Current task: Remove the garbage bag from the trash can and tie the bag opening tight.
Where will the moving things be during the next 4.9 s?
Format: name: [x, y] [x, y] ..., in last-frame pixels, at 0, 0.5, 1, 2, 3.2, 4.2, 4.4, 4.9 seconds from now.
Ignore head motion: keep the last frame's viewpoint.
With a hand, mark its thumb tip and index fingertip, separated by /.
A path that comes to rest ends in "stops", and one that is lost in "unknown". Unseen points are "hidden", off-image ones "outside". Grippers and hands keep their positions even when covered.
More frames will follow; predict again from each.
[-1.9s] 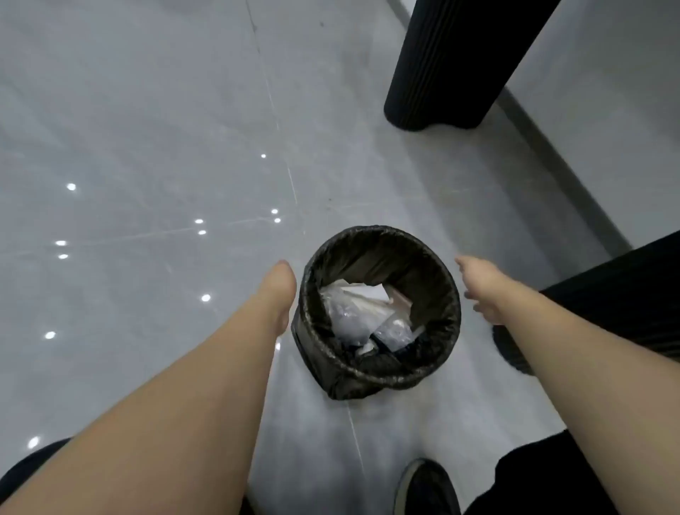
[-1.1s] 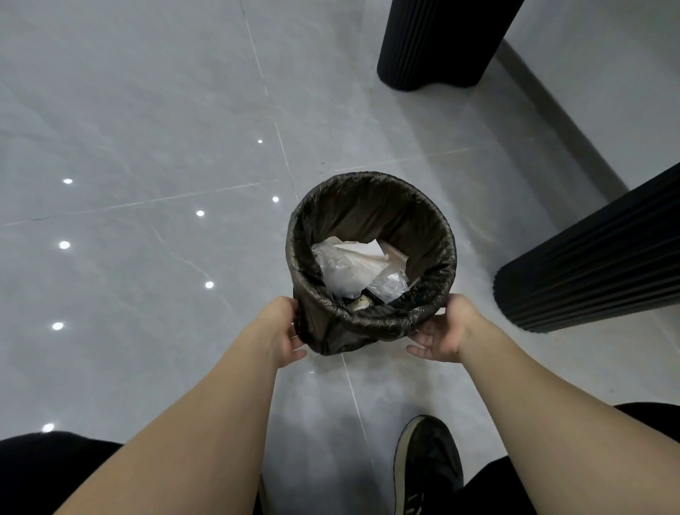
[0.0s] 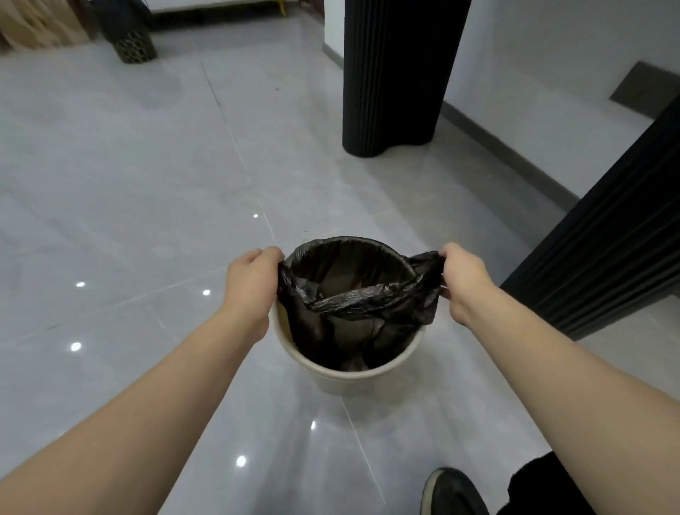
black garbage bag with paper waste: [356, 303] [337, 272] [336, 271] [221, 197] [250, 287] [251, 299] [242, 306] [222, 332]
left hand: [281, 257]/[278, 255] [281, 174]/[281, 201] [259, 267]/[254, 270] [155, 200]/[147, 204] [205, 294]/[194, 305] [205, 307]/[179, 289] [171, 312]/[176, 311] [159, 354]/[146, 358]
right hand: [442, 256]/[435, 261] [409, 145]/[418, 157] [399, 136]/[384, 113] [250, 93]/[230, 77] [277, 194]/[269, 198] [257, 258]/[271, 229] [274, 249]/[277, 230] [247, 266]/[269, 249]

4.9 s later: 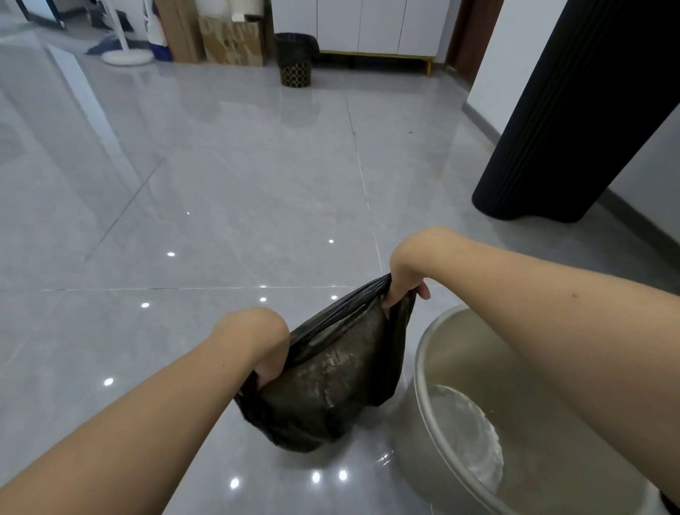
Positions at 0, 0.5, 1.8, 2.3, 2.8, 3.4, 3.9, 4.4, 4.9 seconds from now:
black garbage bag with paper waste: [327, 372] [309, 311] [308, 380] [310, 379] [302, 380] [298, 387] [300, 406] [302, 428] [300, 370]
left hand: [263, 374]/[253, 375] [255, 312]/[244, 312] [281, 451]/[276, 440] [250, 416]/[253, 400] [255, 391]/[251, 388] [263, 385]/[277, 360] [261, 359]/[246, 381] [264, 352]/[273, 359] [269, 344]/[280, 354]
right hand: [387, 305]/[425, 294] [369, 279]/[358, 288] [348, 350]/[344, 325] [329, 386]/[325, 340] [317, 398]/[327, 404] [315, 381]/[304, 387] [326, 407]/[326, 413] [305, 412]/[316, 406] [320, 378]/[321, 358]

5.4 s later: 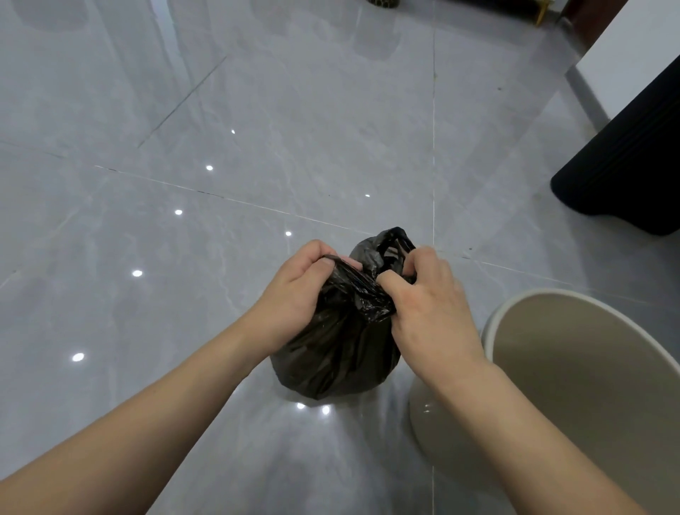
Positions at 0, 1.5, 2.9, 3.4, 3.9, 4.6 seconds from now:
black garbage bag with paper waste: [340, 327] [345, 338] [313, 326] [331, 316] [332, 340] [330, 351]
left hand: [331, 257]/[346, 269] [343, 287]/[357, 291] [237, 287]/[242, 298] [286, 298]/[271, 318] [309, 326]/[303, 336] [314, 278]/[320, 288]
right hand: [412, 316]/[393, 295] [383, 315]/[382, 321] [367, 297]/[385, 303] [376, 278]/[382, 292] [345, 317]/[353, 339] [345, 321]/[347, 322]

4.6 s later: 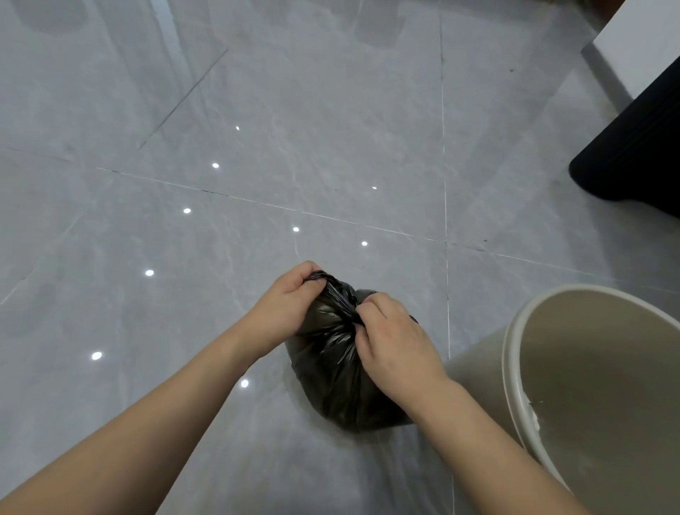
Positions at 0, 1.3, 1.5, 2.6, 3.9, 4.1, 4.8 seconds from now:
black garbage bag with paper waste: [342, 356] [356, 364] [346, 380] [347, 383] [345, 375] [351, 377] [343, 353]
left hand: [323, 279]/[329, 289] [349, 334]/[344, 321] [336, 325]/[339, 327] [339, 330]/[339, 330] [338, 317]/[342, 316] [358, 352]/[344, 333] [287, 301]/[278, 322]
right hand: [357, 324]/[358, 324] [365, 321]/[360, 323] [360, 331]/[358, 347] [366, 333]/[346, 319] [379, 345]/[362, 332] [382, 343]/[370, 329] [400, 337]/[377, 315]

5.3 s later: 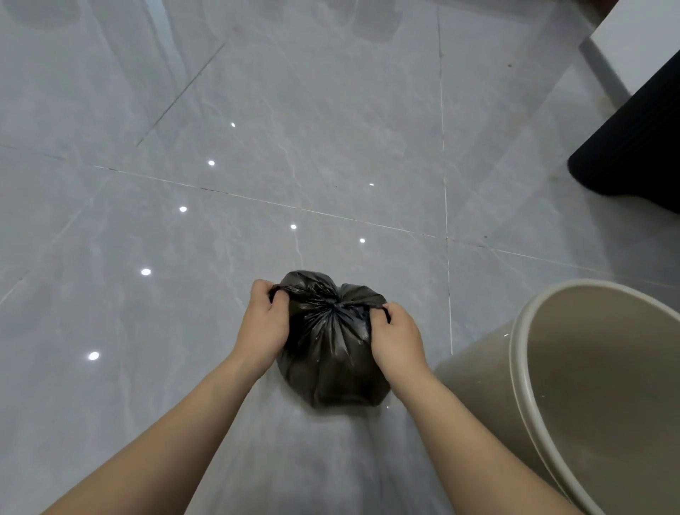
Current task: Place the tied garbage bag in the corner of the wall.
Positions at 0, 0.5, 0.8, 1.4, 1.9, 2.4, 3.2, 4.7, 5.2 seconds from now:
black garbage bag with paper waste: [333, 340] [436, 164] outside hidden hidden hidden hidden outside outside
left hand: [281, 286]/[283, 292] [385, 60]/[380, 67] outside unknown
right hand: [379, 307]/[371, 321] [517, 131]/[493, 150] outside unknown

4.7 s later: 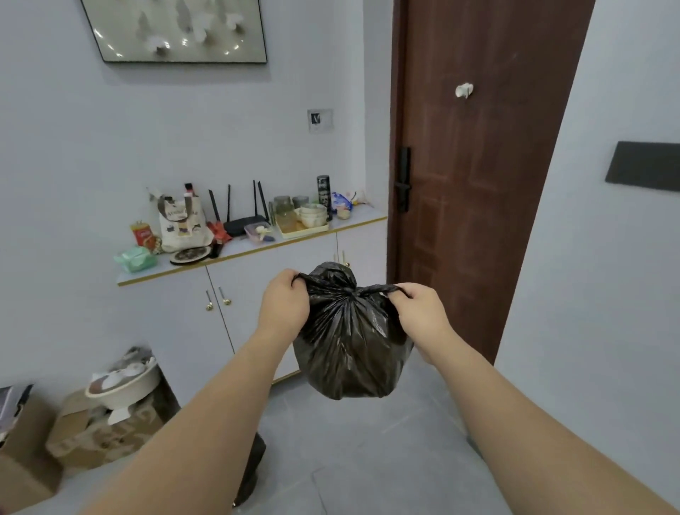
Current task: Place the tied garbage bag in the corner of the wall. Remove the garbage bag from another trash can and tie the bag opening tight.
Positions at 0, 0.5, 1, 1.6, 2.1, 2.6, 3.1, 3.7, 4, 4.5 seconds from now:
black garbage bag with paper waste: [351, 333] [352, 257] [466, 262] [533, 315] [545, 488] outside outside outside outside hidden
left hand: [294, 278]/[307, 287] [351, 242]/[360, 250] [472, 258]/[482, 267] [523, 325]/[533, 335] [535, 469]/[544, 479] outside [560, 491]/[565, 477] [589, 240]/[588, 222] [531, 221]/[532, 204] [332, 219]/[328, 208]
right hand: [391, 291]/[383, 303] [414, 261]/[402, 263] [546, 297]/[531, 293] [603, 365]/[591, 355] outside/[584, 511] outside outside [642, 289]/[675, 274] [577, 261]/[602, 247] [376, 240]/[388, 229]

